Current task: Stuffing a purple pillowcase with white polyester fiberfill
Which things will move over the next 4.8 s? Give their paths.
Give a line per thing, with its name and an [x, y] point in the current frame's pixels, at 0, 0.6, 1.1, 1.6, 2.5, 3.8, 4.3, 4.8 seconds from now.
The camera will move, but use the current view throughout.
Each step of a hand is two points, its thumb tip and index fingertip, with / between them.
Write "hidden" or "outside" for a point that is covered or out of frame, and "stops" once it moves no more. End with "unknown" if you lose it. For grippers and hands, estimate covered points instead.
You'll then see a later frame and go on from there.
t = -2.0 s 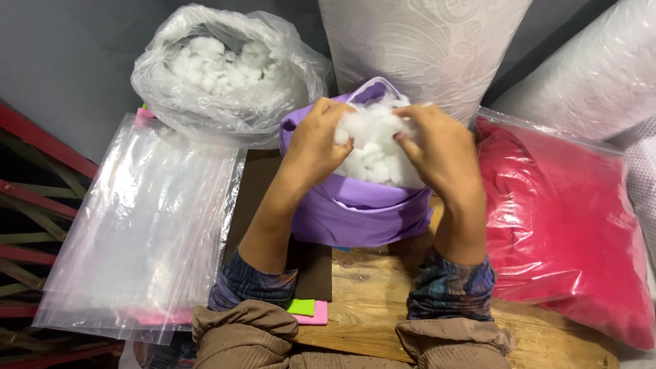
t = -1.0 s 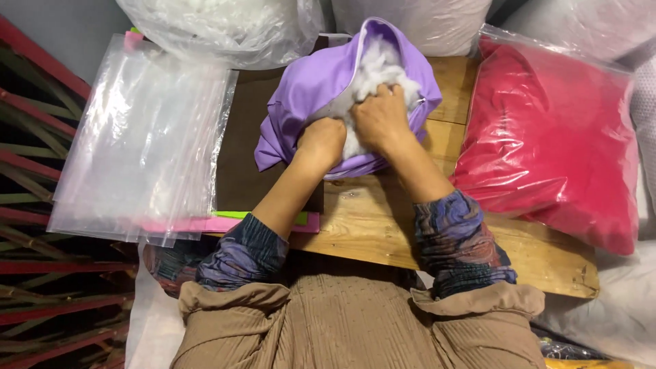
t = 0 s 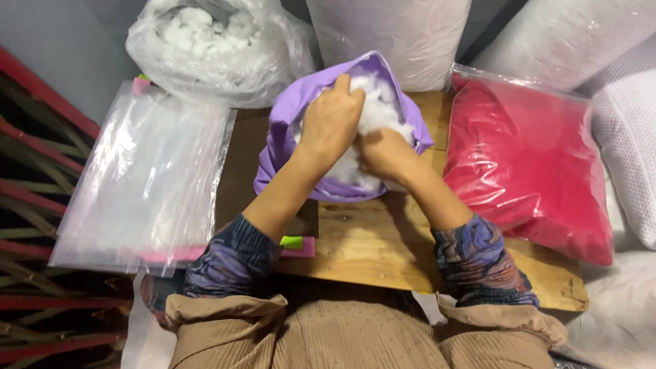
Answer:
purple pillowcase: [346, 133] [347, 153] [340, 148] [341, 144] [338, 135] stops
clump of white fiberfill: [369, 123] [364, 159] [363, 126] [363, 128] [337, 112] [320, 95] [336, 115] [350, 125]
left hand: [344, 110]/[347, 107] [337, 166]/[335, 159] [345, 143]/[341, 123] [337, 136]/[336, 120] [334, 126]/[335, 102] [333, 105]/[326, 60] [345, 119]/[353, 89] [350, 139]/[361, 109]
right hand: [360, 160]/[363, 148] [369, 167]/[382, 156] [379, 143]/[373, 118] [400, 184]/[387, 120] [355, 153]/[348, 128] [417, 98]/[418, 107] [370, 139]/[374, 128] [381, 120]/[378, 108]

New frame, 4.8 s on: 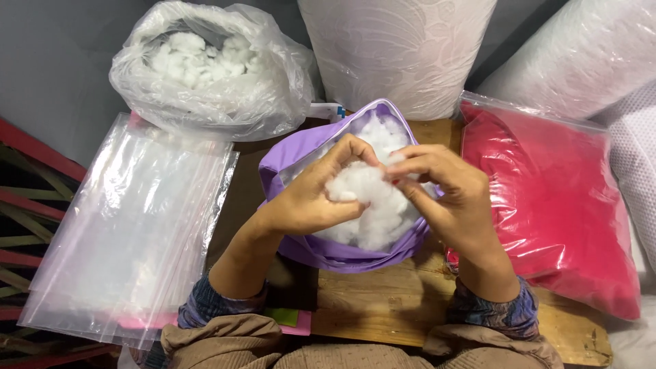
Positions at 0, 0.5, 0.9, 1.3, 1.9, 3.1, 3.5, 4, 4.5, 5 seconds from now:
clump of white fiberfill: [361, 184] [363, 184] [356, 166] [355, 166] [359, 166] [367, 161] [368, 170] [384, 190] [391, 166] [390, 168]
left hand: [361, 200]/[374, 170] [370, 207]/[374, 160] [365, 177]/[363, 159] [369, 185]/[360, 156] [369, 182]/[370, 144] [352, 185]/[360, 129] [362, 190]/[379, 139] [373, 206]/[378, 139] [362, 177]/[362, 141] [365, 193]/[374, 129]
right hand: [396, 178]/[393, 168] [392, 185]/[392, 175] [443, 149]/[448, 146] [400, 177]/[400, 166] [390, 178]/[396, 166] [424, 168]/[431, 150] [395, 180]/[402, 174] [383, 192]/[384, 166] [412, 172]/[420, 157] [390, 173]/[395, 162]

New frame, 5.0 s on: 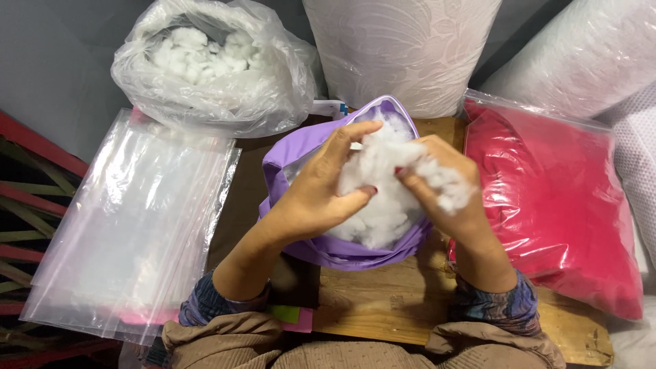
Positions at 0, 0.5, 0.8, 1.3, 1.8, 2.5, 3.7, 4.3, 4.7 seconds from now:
clump of white fiberfill: [395, 164] [352, 162] [373, 170] [370, 163] [370, 187] [369, 199] [355, 179] [364, 184] [364, 184]
left hand: [369, 189]/[379, 124] [352, 178]/[365, 136] [353, 185]/[374, 153] [342, 181]/[366, 135] [353, 196]/[382, 139] [361, 198]/[392, 143] [336, 186]/[337, 170] [356, 192]/[356, 126] [159, 42]/outside
right hand: [394, 169]/[399, 159] [372, 182]/[361, 171] [393, 197]/[385, 140] [402, 160]/[404, 152] [386, 194]/[386, 184] [371, 210]/[369, 189] [357, 203]/[357, 164] [382, 199]/[368, 157] [268, 105]/[259, 72]

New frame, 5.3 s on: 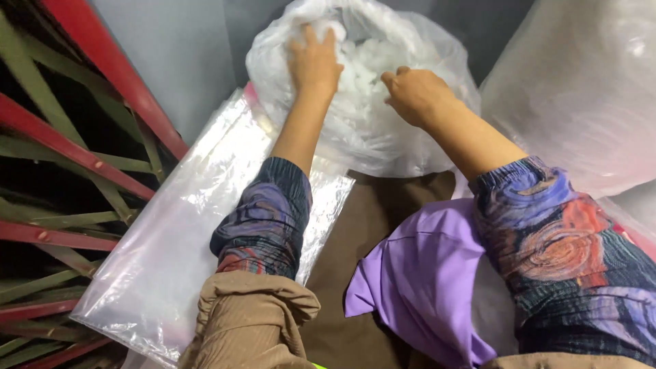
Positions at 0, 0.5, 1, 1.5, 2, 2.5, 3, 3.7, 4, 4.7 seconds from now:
clump of white fiberfill: [354, 64] [372, 68] [424, 76] [475, 43] outside outside [582, 262] [582, 280] [632, 322] [648, 349]
left hand: [345, 69]/[329, 32] [359, 77]/[353, 82] [403, 89]/[419, 84] [342, 92]/[358, 63] [488, 116]/[459, 44] outside/[624, 231] [600, 278]/[595, 250] [602, 299]/[566, 300] [655, 342]/[633, 331] [641, 347]/[632, 336]
right hand: [390, 108]/[392, 86] [395, 112]/[395, 65] [420, 104]/[436, 63] [462, 43]/[462, 40] outside outside [555, 289]/[557, 284] outside outside outside

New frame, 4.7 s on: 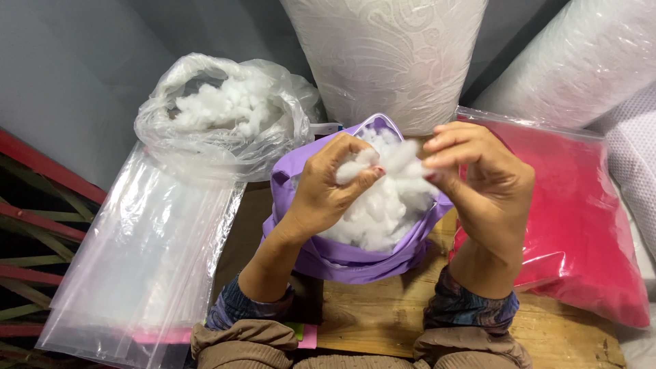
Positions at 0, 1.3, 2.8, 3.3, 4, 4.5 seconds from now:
clump of white fiberfill: [364, 164] [348, 146] [357, 186] [345, 155] [346, 158] [320, 138]
left hand: [381, 170]/[371, 164] [362, 160]/[361, 125] [360, 191]/[375, 148] [338, 172]/[345, 123] [339, 165]/[344, 138] [317, 144]/[303, 109]
right hand: [423, 172]/[428, 166] [367, 162]/[366, 154] [367, 212]/[361, 206] [467, 166]/[483, 150] [370, 179]/[346, 148] [398, 189]/[397, 172]

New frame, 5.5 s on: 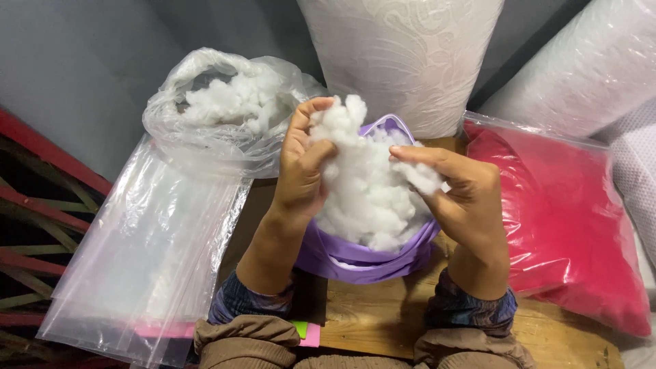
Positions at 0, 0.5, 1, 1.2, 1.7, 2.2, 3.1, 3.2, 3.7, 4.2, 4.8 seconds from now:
clump of white fiberfill: [343, 133] [380, 149] [383, 160] [385, 153] [383, 164] [424, 158] [433, 162] [439, 167] [377, 162] [397, 177] [398, 150]
left hand: [339, 145]/[329, 104] [372, 159]/[361, 124] [366, 164]/[360, 138] [362, 156]/[355, 134] [362, 173]/[367, 135] [359, 154]/[352, 128] [362, 151]/[357, 140] [357, 148]/[354, 133] [344, 168]/[356, 127] [358, 151]/[344, 117] [359, 158]/[354, 119]
right hand: [402, 183]/[400, 153] [409, 166]/[409, 154] [404, 191]/[402, 179] [425, 178]/[423, 167] [392, 183]/[392, 148] [450, 180]/[461, 167] [462, 175]/[471, 158] [471, 179]/[479, 160] [384, 179]/[391, 163] [426, 212]/[423, 193] [412, 170]/[418, 157]

